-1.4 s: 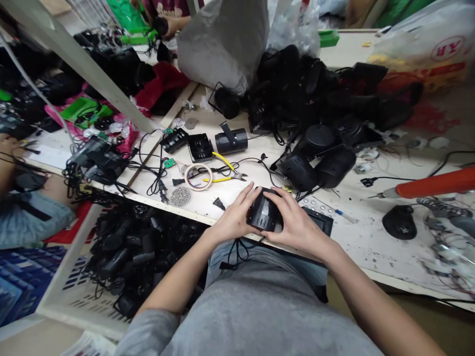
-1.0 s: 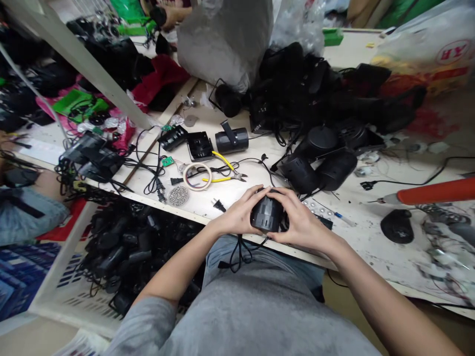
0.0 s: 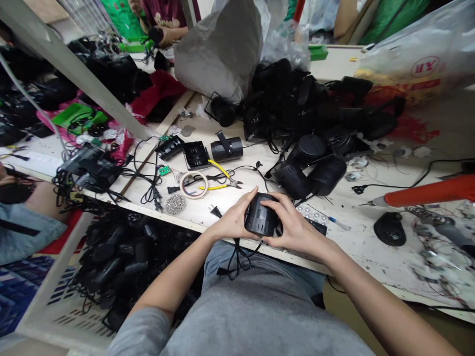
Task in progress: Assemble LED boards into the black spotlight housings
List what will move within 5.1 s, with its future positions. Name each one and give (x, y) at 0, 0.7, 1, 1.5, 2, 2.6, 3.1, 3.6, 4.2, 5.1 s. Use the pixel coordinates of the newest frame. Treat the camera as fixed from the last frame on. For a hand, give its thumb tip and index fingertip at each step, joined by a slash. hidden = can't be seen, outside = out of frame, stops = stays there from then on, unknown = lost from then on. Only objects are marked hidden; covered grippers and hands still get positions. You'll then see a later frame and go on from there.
black housing half with bracket: (262, 216) (262, 212) (265, 209) (280, 181) (269, 137) (267, 154) stops
black housing half shell: hidden hidden hidden (258, 217) (262, 214) (262, 214) (260, 211) (260, 208) (254, 195) (249, 196)
wired LED board with lens: hidden hidden hidden (261, 215) (261, 215) (261, 215) (258, 214) (258, 210) (266, 198) (264, 196)
black power cord: (236, 258) (236, 258) (236, 258) (236, 258) (234, 238) (236, 236) (220, 217) (221, 207) (216, 198) (228, 243)
left hand: (262, 241)/(257, 186) (261, 240)/(255, 186) (262, 238)/(256, 186) (256, 237)/(254, 191) (245, 260)/(240, 241) (248, 251)/(240, 237) (270, 236)/(252, 208) (264, 227)/(250, 202) (257, 213)/(246, 199) (250, 212)/(242, 212)
right hand: (264, 235)/(259, 203) (265, 231)/(264, 198) (267, 227)/(268, 194) (277, 205)/(287, 167) (262, 151)/(270, 123) (280, 216)/(278, 216) (267, 213)/(267, 216) (268, 209)/(268, 216) (276, 200)/(278, 208) (273, 199)/(276, 207)

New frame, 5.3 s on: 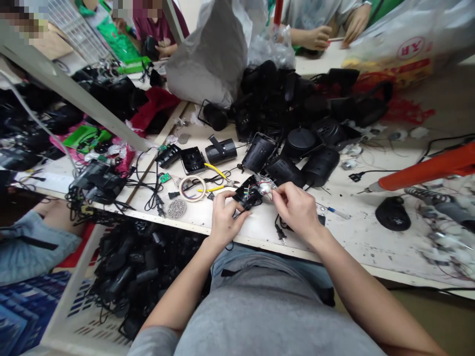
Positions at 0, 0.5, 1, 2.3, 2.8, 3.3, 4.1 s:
wired LED board with lens: (266, 189) (315, 208) (313, 221) (314, 224) stops
black power cord: (229, 242) (235, 224) (236, 213) (239, 218) stops
soldering iron: (450, 207) (450, 207) (450, 207) (450, 207) outside (464, 345) (421, 324)
left hand: (247, 210)/(241, 210) (238, 232)/(230, 214) (243, 222)/(246, 211) (314, 251)/(307, 242) (319, 243)/(301, 235) (307, 238)/(307, 240) (305, 241)/(307, 242)
right hand: (274, 191)/(277, 199) (329, 211)/(333, 217) (325, 225)/(328, 232) (338, 245)/(332, 243) (428, 222)/(451, 207) (381, 304)/(375, 288) (347, 275)/(339, 266)

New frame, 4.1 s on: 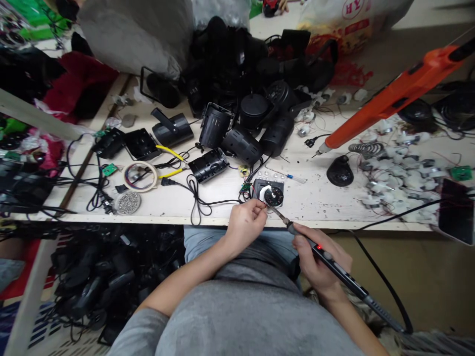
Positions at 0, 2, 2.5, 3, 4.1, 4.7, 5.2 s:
soldering iron: (330, 262) hidden hidden (403, 266) (363, 278) (333, 290) (325, 283)
thin red wire: hidden hidden hidden (289, 102) (257, 208) (255, 207) hidden
left hand: (265, 211)/(267, 212) (295, 134)/(289, 142) (306, 124)/(304, 130) (300, 136)/(295, 142) (254, 208)/(248, 212) (257, 205)/(256, 206) (252, 204)/(251, 209)

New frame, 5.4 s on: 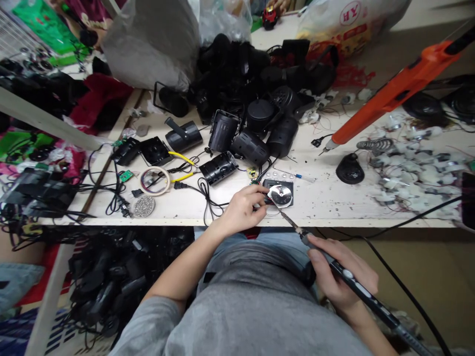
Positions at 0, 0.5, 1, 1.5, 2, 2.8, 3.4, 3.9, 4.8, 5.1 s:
soldering iron: (341, 269) (328, 277) (322, 270) (319, 267) (318, 272) (389, 254) (374, 217) (365, 210) (411, 264) (405, 278)
left hand: (264, 205)/(264, 211) (267, 205)/(267, 211) (266, 206)/(266, 211) (266, 206)/(267, 212) (267, 206)/(267, 212) (266, 206)/(266, 211) (267, 203)/(271, 202) (268, 203)/(271, 203) (271, 205)/(272, 207) (271, 206)/(272, 207)
right hand: (313, 245)/(306, 241) (300, 242)/(296, 240) (296, 238)/(291, 233) (293, 237)/(290, 231) (291, 237)/(288, 231) (356, 222)/(359, 214) (361, 199)/(358, 192) (354, 193)/(350, 188) (370, 233)/(375, 223) (371, 257)/(375, 243)

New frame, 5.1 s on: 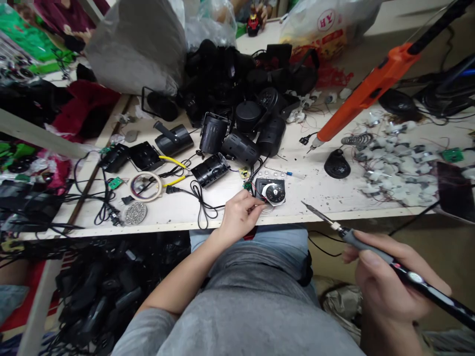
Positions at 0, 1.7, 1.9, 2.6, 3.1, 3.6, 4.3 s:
soldering iron: (390, 264) (341, 264) (323, 263) (315, 256) (313, 254) (317, 260) (327, 266)
right hand: (358, 247)/(361, 233) (308, 243)/(304, 232) (296, 239)/(289, 232) (290, 233)/(287, 228) (289, 232)/(285, 227) (292, 236)/(288, 231) (299, 241)/(295, 233)

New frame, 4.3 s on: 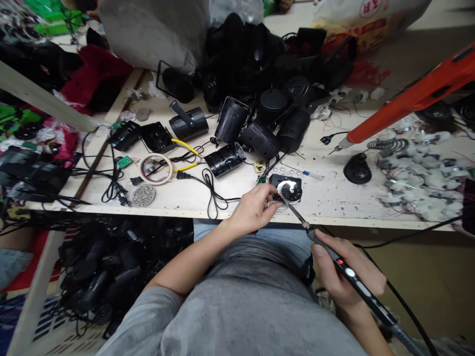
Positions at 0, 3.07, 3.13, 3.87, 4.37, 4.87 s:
orange electric screwdriver: (412, 99) (413, 171) (416, 171) (409, 170) (404, 169) (409, 167)
left hand: (278, 204)/(277, 197) (297, 205)/(287, 186) (298, 205)/(287, 186) (295, 204)/(290, 188) (299, 209)/(295, 179) (300, 209)/(293, 184)
right hand: (316, 242)/(315, 234) outside/(376, 140) outside/(380, 140) unknown

